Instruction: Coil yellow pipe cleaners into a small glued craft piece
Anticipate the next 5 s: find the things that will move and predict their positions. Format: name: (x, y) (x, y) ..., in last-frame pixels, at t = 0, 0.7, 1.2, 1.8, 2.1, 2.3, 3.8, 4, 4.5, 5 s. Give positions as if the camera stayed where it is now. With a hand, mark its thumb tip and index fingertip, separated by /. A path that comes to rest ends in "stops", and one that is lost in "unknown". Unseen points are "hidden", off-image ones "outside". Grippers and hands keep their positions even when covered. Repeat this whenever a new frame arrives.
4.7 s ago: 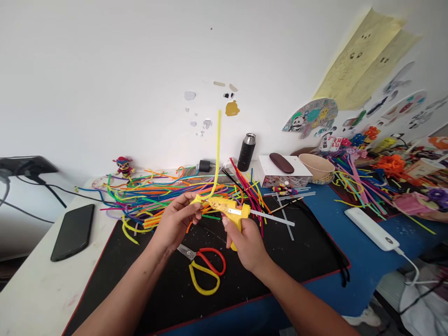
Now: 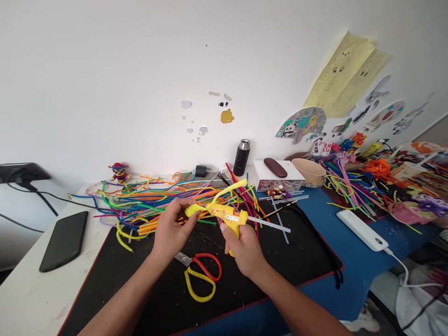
partly coiled yellow pipe cleaner: (194, 209) (184, 204) (173, 197) (183, 202) (189, 205) (196, 210) (201, 214) stops
yellow hot glue gun: (229, 216) (233, 219) (216, 237) (208, 240) (207, 242) stops
left hand: (198, 211)/(195, 205) (191, 205)/(183, 199) (180, 198)/(172, 193) (190, 204)/(183, 198) (193, 207)/(189, 201) (197, 213)/(197, 207) (202, 217)/(204, 212) (202, 217)/(204, 213) (204, 216)/(202, 210) (207, 217)/(202, 210)
right hand: (220, 224)/(227, 249) (223, 225)/(226, 240) (212, 238)/(210, 253) (206, 243)/(219, 259) (214, 240)/(219, 249) (205, 236)/(208, 242) (216, 217)/(214, 227) (214, 220)/(213, 230) stops

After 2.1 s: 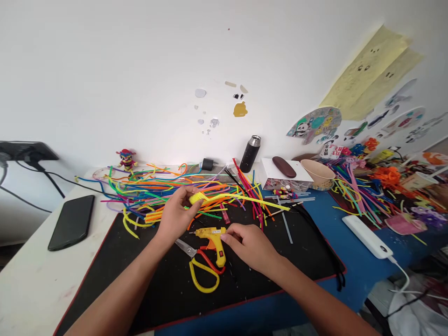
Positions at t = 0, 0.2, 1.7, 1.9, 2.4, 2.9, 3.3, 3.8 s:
partly coiled yellow pipe cleaner: (198, 198) (204, 204) (210, 208) (210, 209) (210, 208) (210, 208) stops
left hand: (202, 200)/(198, 194) (205, 207)/(205, 201) (211, 211)/(213, 206) (211, 211)/(213, 207) (213, 211)/(210, 204) (217, 211)/(211, 204) (219, 212)/(213, 204) (221, 214)/(214, 206)
right hand: (222, 235)/(225, 244) (216, 230)/(217, 237) (225, 212)/(222, 222) (223, 215)/(221, 225) (221, 215)/(219, 226) stops

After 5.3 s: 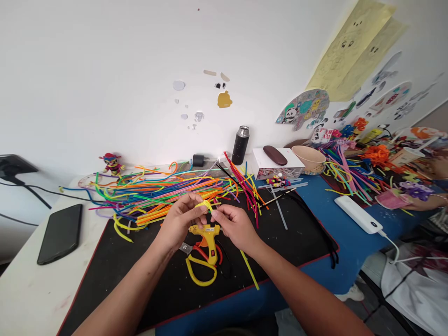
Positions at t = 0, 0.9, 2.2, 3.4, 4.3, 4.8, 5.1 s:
partly coiled yellow pipe cleaner: (205, 204) (207, 210) (210, 214) stops
left hand: (209, 207)/(202, 203) (209, 209)/(204, 206) (213, 205)/(211, 217) (218, 218)/(211, 213) (218, 217)/(208, 212) (215, 217)/(218, 209) (215, 218)/(216, 213)
right hand: (212, 211)/(213, 222) (213, 213)/(215, 223) (215, 212)/(214, 211) (217, 211)/(218, 216) (215, 215)/(217, 224) stops

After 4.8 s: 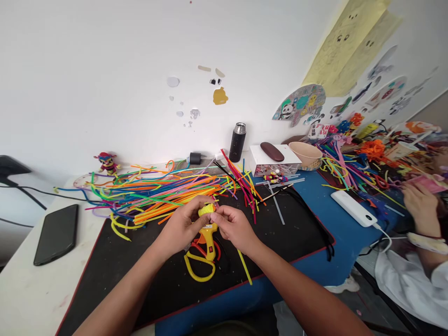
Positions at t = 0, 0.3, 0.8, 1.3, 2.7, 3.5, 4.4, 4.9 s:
left hand: (212, 214)/(214, 206) (212, 214)/(213, 209) (213, 214)/(213, 208) (212, 213)/(210, 206) (213, 214)/(210, 208) (207, 218)/(209, 211) (211, 217)/(213, 214) (211, 220)/(215, 215)
right hand: (211, 213)/(214, 221) (211, 213)/(214, 222) (212, 212)/(215, 221) (213, 212)/(216, 220) (213, 211)/(215, 222) (207, 216)/(211, 226) (219, 208)/(220, 216) (216, 211)/(219, 212)

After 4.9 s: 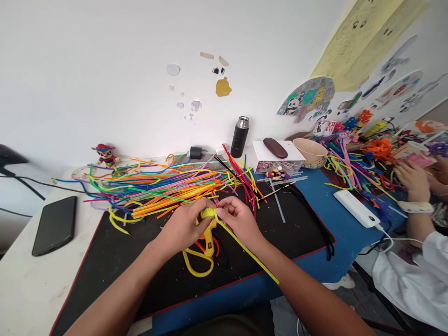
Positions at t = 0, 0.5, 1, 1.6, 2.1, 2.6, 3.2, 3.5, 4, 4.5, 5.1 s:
left hand: (211, 216)/(215, 212) (208, 217)/(214, 205) (208, 218)/(214, 213) (210, 217)/(209, 212) (209, 209)/(207, 208) (207, 208)/(208, 211) (205, 208)/(210, 214) (204, 209)/(211, 214) (206, 209)/(210, 215) (205, 209)/(210, 216) (206, 211)/(206, 209)
right hand: (216, 208)/(219, 208) (214, 209)/(217, 210) (214, 213)/(218, 214) (217, 209)/(216, 210) (219, 209)/(217, 209) (209, 218)/(214, 225) (207, 221)/(215, 228) (208, 220)/(215, 228) (210, 218)/(216, 226) (207, 221)/(215, 229) (208, 222)/(214, 229)

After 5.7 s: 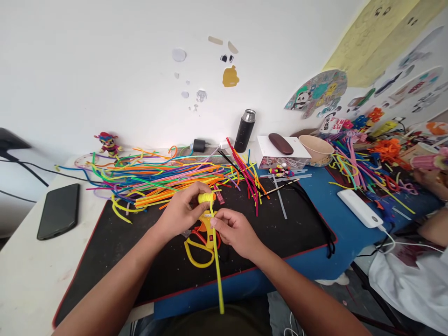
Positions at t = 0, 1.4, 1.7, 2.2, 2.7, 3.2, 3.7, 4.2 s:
partly coiled yellow pipe cleaner: (207, 198) (150, 163) (147, 154) (152, 148) (168, 157) (176, 162) stops
yellow hot glue gun: (207, 223) (206, 220) (204, 219) (213, 211) (244, 202) stops
left hand: (207, 202)/(209, 197) (159, 165)/(147, 160) (157, 157)/(146, 151) (163, 152)/(152, 146) (176, 158)/(168, 154) (184, 162)/(178, 159) (183, 161)/(178, 160) (183, 165)/(180, 162)
right hand: (210, 219)/(217, 226) (210, 228)/(214, 228) (199, 239)/(209, 226) (217, 223)/(222, 225) (245, 206)/(251, 213) (203, 243)/(202, 227) (196, 250)/(193, 236) (189, 253)/(193, 240)

